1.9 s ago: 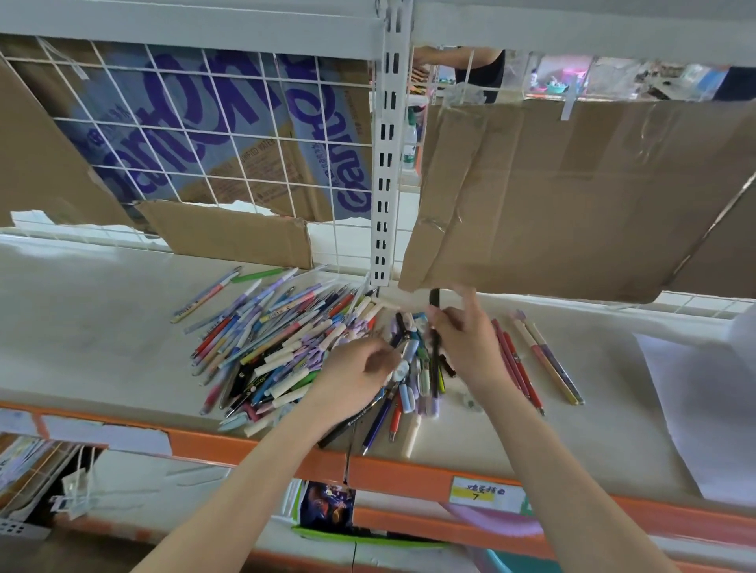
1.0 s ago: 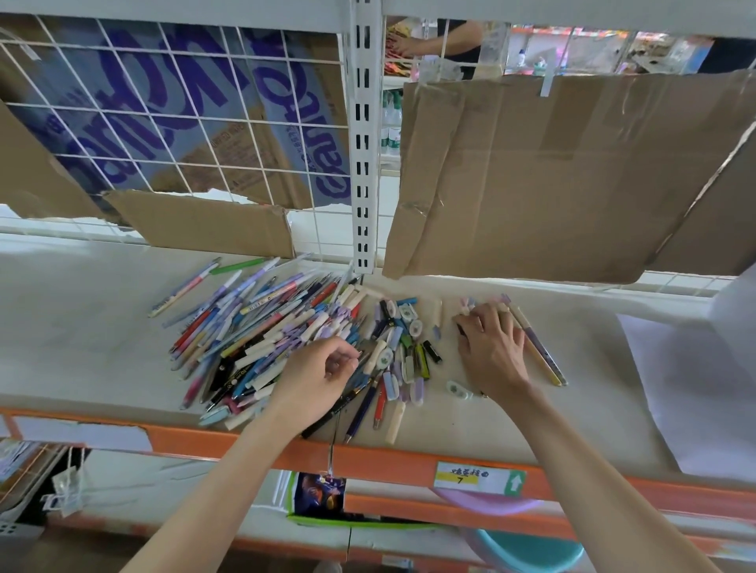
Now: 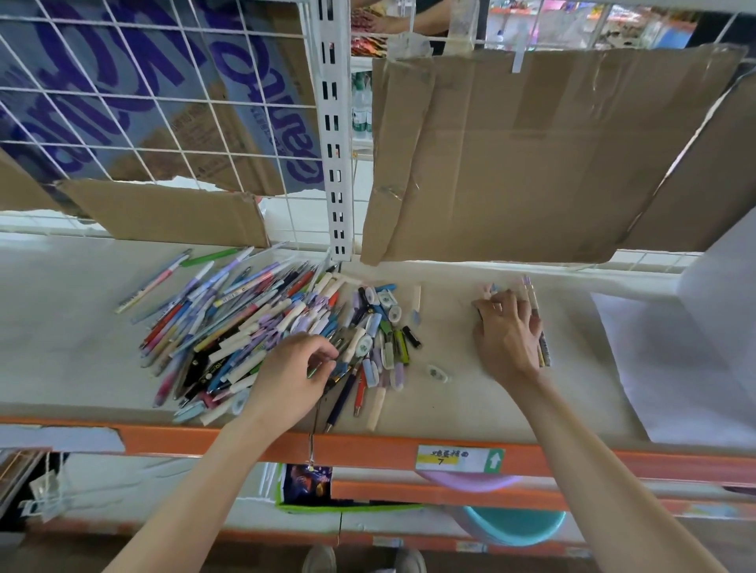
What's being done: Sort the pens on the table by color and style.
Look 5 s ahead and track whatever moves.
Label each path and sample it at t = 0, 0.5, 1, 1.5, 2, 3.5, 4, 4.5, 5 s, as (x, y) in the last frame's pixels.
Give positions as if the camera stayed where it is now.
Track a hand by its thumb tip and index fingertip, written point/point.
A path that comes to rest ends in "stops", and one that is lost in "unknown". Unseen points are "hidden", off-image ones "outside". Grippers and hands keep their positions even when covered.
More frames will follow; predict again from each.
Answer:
thick black pen: (468, 328) (485, 336) stops
black pen with gold trim: (337, 378) (321, 383) (337, 343) (341, 343) (341, 346) (305, 334) (315, 329) (324, 325) (405, 288)
short black pen cap: (411, 338) (410, 335) (409, 333) (399, 321) (388, 329) hidden (417, 349) stops
long black pen cap: (363, 298) (363, 298) (363, 298) (363, 298) (363, 298) (359, 288) (363, 304) (362, 309) (425, 257)
bunch of red and cream pens: (515, 314) (517, 331) stops
left hand: (329, 358)/(336, 353) (337, 387)/(323, 377) (335, 347)/(337, 351) (342, 347)/(347, 342) (348, 347)/(357, 355) (318, 344)/(324, 349) (322, 344)/(329, 343) (345, 339)/(345, 343) (331, 324)/(329, 326)
right hand: (483, 321)/(479, 300) (398, 347)/(390, 351) (416, 330)/(418, 333) (405, 321)/(396, 316) (394, 319)/(386, 339) (360, 293)/(375, 304) (376, 293)/(365, 300) (353, 303)/(368, 325) (415, 278)/(412, 289)

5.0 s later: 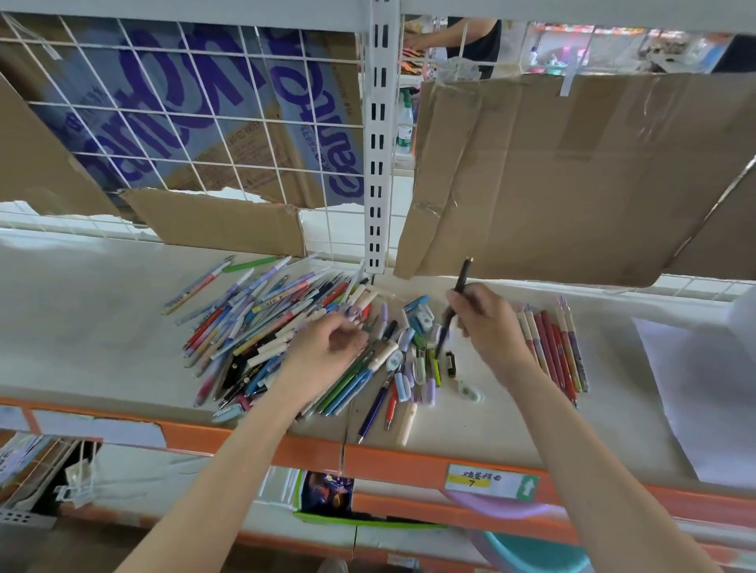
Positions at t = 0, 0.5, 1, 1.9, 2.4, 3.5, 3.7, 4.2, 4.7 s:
black pen with gold trim: (454, 307) (471, 322) (490, 337) (490, 337) (490, 337) (490, 337) (490, 337) (490, 337) (494, 347)
long black pen cap: (463, 274) (476, 297) (487, 319) stops
blue pen: (350, 393) (350, 393) (350, 393) hidden hidden (377, 345) (385, 337) (430, 327) (471, 340)
left hand: (366, 336)/(363, 338) (360, 362)/(363, 354) (334, 364)/(342, 359) (365, 377)/(349, 359) (365, 373)/(347, 366) (373, 348)/(377, 363) (377, 339)/(378, 358) (423, 334)/(416, 351) (363, 348)/(364, 343)
right hand: (450, 294)/(447, 305) (492, 327)/(489, 317) (386, 359)/(378, 353) (464, 332)/(452, 330) (427, 320)/(431, 328) (398, 327)/(396, 320) (395, 325)/(388, 330) (438, 317)/(428, 323) (485, 317)/(489, 307)

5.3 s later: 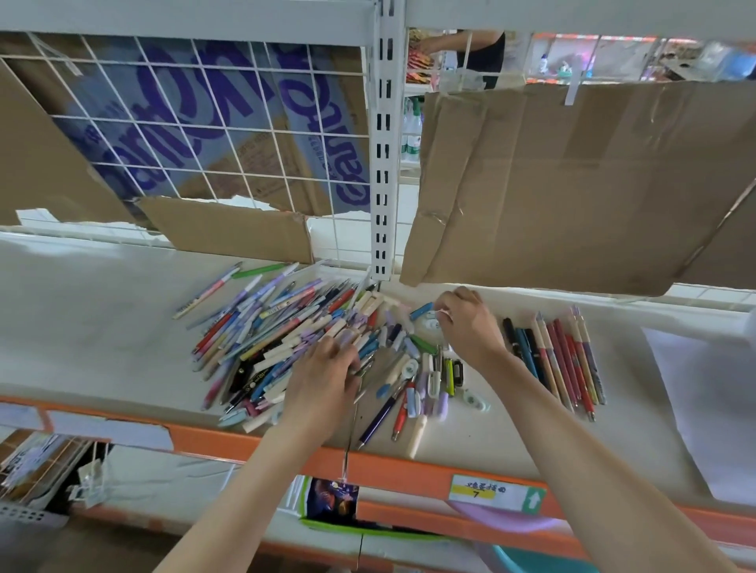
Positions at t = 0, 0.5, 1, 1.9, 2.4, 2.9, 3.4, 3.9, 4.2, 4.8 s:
bright blue pen: hidden hidden hidden hidden hidden (361, 348) (362, 359) (377, 353) (395, 353) (423, 303)
bright blue pen cap: (422, 311) (419, 325) (420, 318) (386, 369) (391, 359) (417, 344) (413, 339) (419, 333) (421, 333) (433, 288)
left hand: (359, 366)/(357, 360) (336, 373)/(337, 369) (338, 375)/(334, 365) (334, 373)/(335, 360) (358, 361)/(351, 345) (357, 350)/(342, 339) (337, 361)/(354, 356) (353, 359)/(370, 357) (382, 360)/(391, 380) (404, 330)/(411, 352)
right hand: (442, 310)/(436, 306) (414, 323)/(420, 320) (422, 322)/(423, 320) (392, 367)/(382, 361) (390, 360)/(384, 354) (421, 344)/(412, 345) (430, 324)/(427, 328) (435, 322)/(435, 325) (423, 329)/(413, 331) (417, 308)/(414, 296)

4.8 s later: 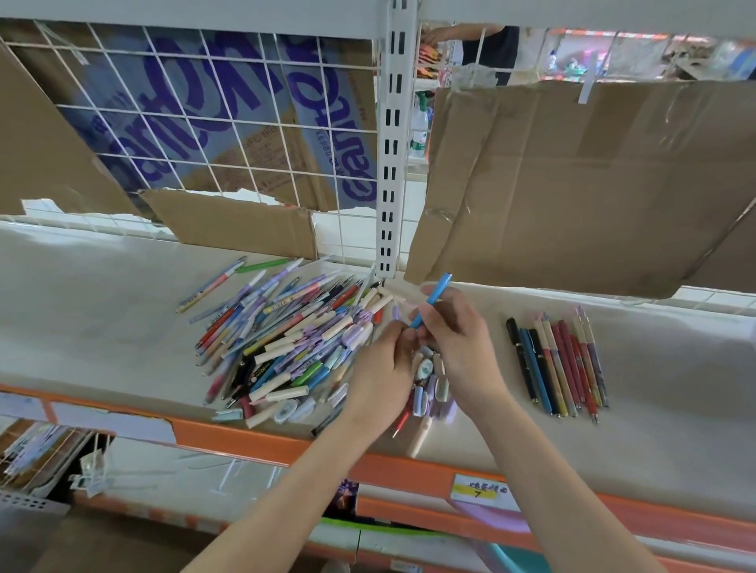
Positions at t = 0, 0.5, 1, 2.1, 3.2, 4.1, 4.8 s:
bright blue pen: (429, 302) (503, 354) (501, 340) (508, 359) stops
bright blue pen cap: (439, 287) (495, 320) (498, 333) (504, 336) stops
cream pen with lilac ends: hidden hidden hidden (339, 339) (383, 320) (423, 300) (495, 366)
left hand: (408, 328)/(415, 350) (335, 352)/(335, 349) (348, 359)/(337, 354) (333, 352)/(330, 354) (339, 344)/(347, 340) (389, 323)/(394, 335) (392, 388)/(386, 380)
right hand: (421, 306)/(419, 295) (490, 331)/(501, 322) (509, 343)/(509, 331) (376, 317)/(377, 309) (420, 299)/(419, 297) (411, 305)/(408, 310) (491, 343)/(494, 345)

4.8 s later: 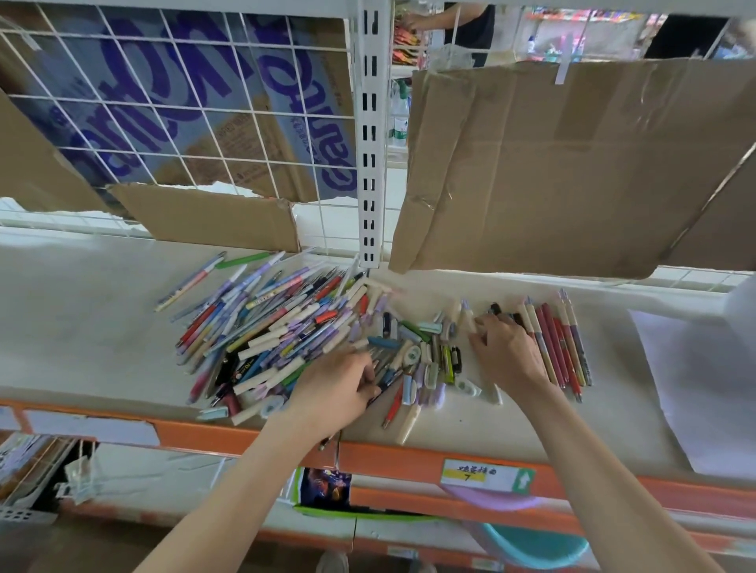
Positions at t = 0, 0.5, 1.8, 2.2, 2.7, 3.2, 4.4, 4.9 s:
cream pen with lilac ends: (481, 351) (484, 333) (498, 385) stops
gray-green pen: hidden hidden (356, 349) (374, 343) (379, 342) (378, 336) (364, 343) (371, 344)
pale translucent pen cap: hidden hidden (427, 309) (421, 308) (409, 299) (462, 299) (411, 313) (402, 319)
left hand: (380, 378)/(374, 371) (358, 356)/(352, 350) (358, 337)/(364, 344) (373, 343)/(378, 342) (373, 354)/(392, 349) (370, 358)/(374, 349) (362, 355)/(362, 340) (367, 354)/(372, 340)
right hand: (476, 329)/(479, 331) (485, 334)/(483, 319) (421, 311)/(423, 307) (423, 312)/(410, 302) (407, 305)/(404, 294) (452, 304)/(450, 296) (412, 316)/(401, 311) (404, 326)/(393, 319)

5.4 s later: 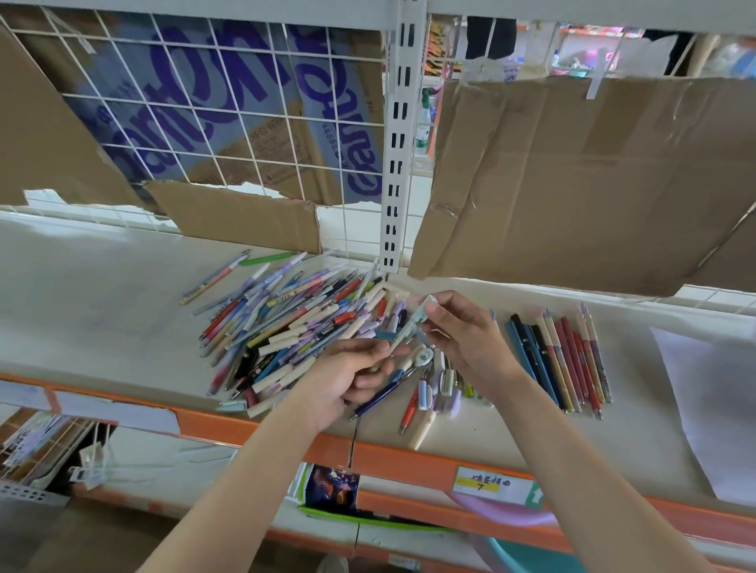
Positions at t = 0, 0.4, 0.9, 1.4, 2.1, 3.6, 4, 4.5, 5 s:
gray-green pen: (402, 336) (361, 353) hidden hidden hidden hidden hidden hidden hidden
pale translucent pen cap: (424, 306) (463, 318) hidden hidden hidden hidden hidden hidden hidden
pale blue pen: hidden hidden hidden hidden hidden (390, 332) (396, 330) (406, 330) (452, 312)
pale blue pen cap: hidden hidden hidden hidden (414, 392) (434, 296) (431, 303) (435, 312) (463, 283)
left hand: (392, 354)/(402, 358) (352, 350)/(362, 341) (370, 377)/(381, 357) (363, 376)/(373, 368) (351, 366)/(352, 362) (366, 351)/(370, 345) (372, 351)/(377, 346) (377, 347)/(385, 355) (413, 348)/(420, 346)
right hand: (426, 306)/(420, 312) (466, 319)/(467, 313) (450, 350)/(446, 339) (431, 378)/(426, 376) (424, 380)/(416, 375) (443, 289)/(437, 293) (441, 294)/(433, 301) (425, 316)/(443, 324) (453, 299)/(463, 293)

